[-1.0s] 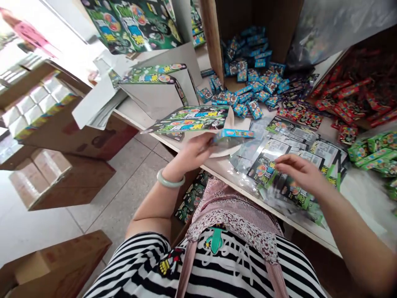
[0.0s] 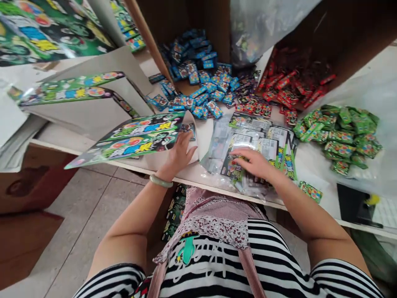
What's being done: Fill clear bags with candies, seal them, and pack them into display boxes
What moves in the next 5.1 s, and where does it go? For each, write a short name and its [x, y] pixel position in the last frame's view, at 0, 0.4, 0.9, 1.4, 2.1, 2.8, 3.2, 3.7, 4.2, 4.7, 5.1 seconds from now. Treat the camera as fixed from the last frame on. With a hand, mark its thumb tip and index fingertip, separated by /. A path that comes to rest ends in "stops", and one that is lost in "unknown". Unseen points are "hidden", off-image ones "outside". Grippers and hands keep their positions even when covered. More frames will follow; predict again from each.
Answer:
white sheet of round stickers: [312, 180] [312, 180] [312, 180] [323, 185] [339, 183] [346, 180] [341, 189] [337, 187] [335, 190] [330, 190] [327, 188]
right hand: [234, 159]/[227, 157] [323, 178]/[320, 174] [307, 199]/[307, 189] [326, 193]/[326, 191] [347, 194]/[353, 198] [349, 189]/[354, 184] [352, 187]/[349, 186] [352, 190]/[349, 191] [336, 186]/[336, 192] [335, 187]/[336, 192] [325, 187]/[325, 189]

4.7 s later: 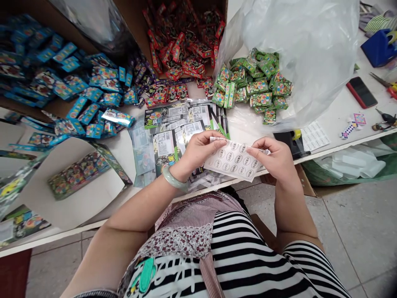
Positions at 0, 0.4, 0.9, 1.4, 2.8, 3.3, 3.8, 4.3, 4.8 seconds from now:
white sheet of round stickers: [234, 159] [236, 157] [235, 158] [236, 158] [258, 145] [250, 147] [258, 148] stops
clear bag with printed card: hidden hidden hidden hidden hidden hidden [168, 155] [168, 170] [147, 162]
left hand: [229, 142]/[224, 143] [233, 145]/[227, 148] [230, 147]/[225, 146] [229, 147]/[228, 141] [242, 143]/[246, 142] [230, 140]/[234, 135] [175, 163]/[154, 147] [155, 161]/[143, 149] [139, 167]/[143, 155]
right hand: [246, 149]/[251, 153] [242, 152]/[244, 154] [243, 154]/[244, 148] [254, 153]/[259, 134] [261, 154]/[258, 149] [266, 150]/[262, 149] [172, 140]/[166, 131] [159, 149]/[152, 139] [145, 164]/[155, 160]

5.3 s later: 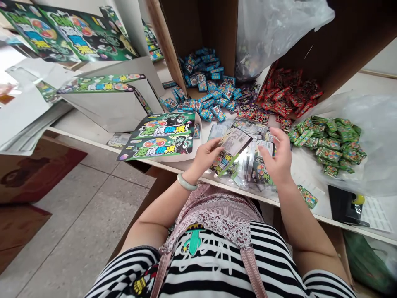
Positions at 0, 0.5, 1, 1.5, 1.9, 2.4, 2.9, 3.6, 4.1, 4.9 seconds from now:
clear bag with printed card: [230, 151] [238, 168] [237, 183] [235, 186] [237, 181] [239, 178] [242, 179] [244, 176] [247, 178] [252, 179]
left hand: [226, 148]/[228, 141] [232, 165]/[234, 157] [234, 168]/[232, 146] [233, 161]/[233, 164] [240, 163]/[236, 161] [243, 157]/[238, 160] [243, 164]/[243, 160] [243, 156]/[240, 154] [246, 158]/[242, 155] [254, 161]/[252, 161]
right hand: [251, 148]/[256, 134] [245, 171]/[248, 168] [251, 179]/[259, 164] [252, 168]/[254, 170] [249, 167]/[252, 168] [251, 162]/[253, 166] [255, 167]/[255, 167] [323, 184]/[318, 181] [317, 190]/[317, 186] [270, 160]/[270, 164]

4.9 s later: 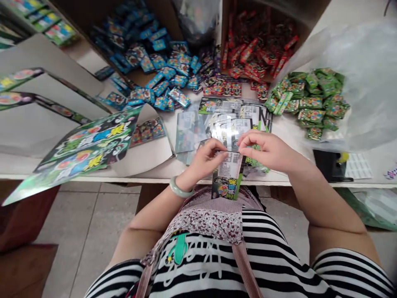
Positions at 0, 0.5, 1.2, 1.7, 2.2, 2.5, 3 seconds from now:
clear bag with printed card: [228, 175] [222, 175] [225, 172] [217, 133] [225, 137] [232, 137] [233, 136]
green candy packet: hidden hidden hidden [291, 107] [285, 122] [285, 128] [282, 123]
left hand: [227, 153]/[225, 152] [223, 150]/[222, 153] [222, 151]/[224, 146] [197, 131]/[192, 124] [213, 147]/[207, 128] [224, 153]/[226, 129] [225, 152]/[224, 122]
right hand: [241, 151]/[243, 155] [226, 148]/[229, 151] [238, 139]/[237, 136] [282, 111]/[285, 110] [286, 122]/[285, 119] [290, 124]/[284, 118] [277, 131]/[288, 120]

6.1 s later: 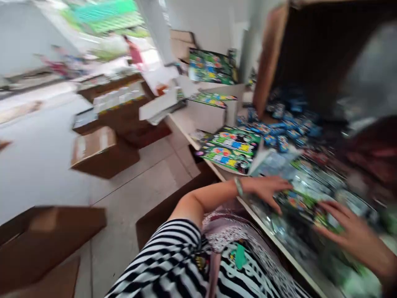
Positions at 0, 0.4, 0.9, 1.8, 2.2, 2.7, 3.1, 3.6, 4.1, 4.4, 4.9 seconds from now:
clear bag with printed card: [298, 204] [303, 193] [300, 201] [282, 180] [291, 188] [287, 193] [286, 199] [290, 202] [289, 196] [297, 202] [300, 201]
red candy packet: hidden hidden hidden hidden hidden [380, 198] [346, 211] [341, 217] [356, 221] [336, 227] [329, 218]
left hand: [281, 218]/[295, 193] [287, 210]/[301, 180] [281, 216]/[301, 189] [271, 184]/[283, 163] [277, 195]/[295, 173] [275, 204]/[289, 181] [272, 212]/[284, 185] [274, 214]/[289, 188] [276, 207]/[290, 181] [281, 212]/[302, 187] [280, 212]/[298, 186]
right hand: [315, 221]/[311, 200] [321, 210]/[318, 197] [323, 196]/[319, 195] unknown

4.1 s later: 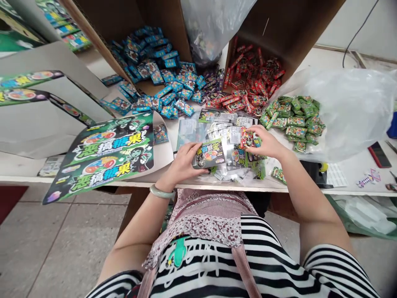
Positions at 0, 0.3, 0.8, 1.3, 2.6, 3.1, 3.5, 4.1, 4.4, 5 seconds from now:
clear bag with printed card: [211, 154] [217, 154] [218, 153] [218, 149] [200, 145] [195, 141] [192, 140] [200, 141] [205, 143] [214, 153]
red candy packet: [250, 139] [241, 153] [237, 150] [235, 146] hidden hidden hidden hidden hidden hidden
purple candy packet: hidden hidden hidden hidden hidden [210, 95] [201, 93] [232, 132] [232, 137] [232, 148]
left hand: [209, 171]/[204, 142] [213, 171]/[213, 140] [212, 172]/[212, 142] [214, 169]/[211, 138] [200, 165]/[191, 135] [196, 159]/[188, 132] [195, 157]/[187, 131] [203, 158]/[194, 133] [207, 161]/[198, 134] [212, 171]/[210, 141]
right hand: [246, 150]/[241, 133] [244, 164]/[231, 145] [235, 160]/[226, 142] [228, 160]/[226, 130] [211, 101]/[213, 94] [214, 100]/[210, 94] [198, 89]/[199, 90] [232, 131]/[228, 129] [233, 145]/[236, 131] [236, 159]/[225, 145]

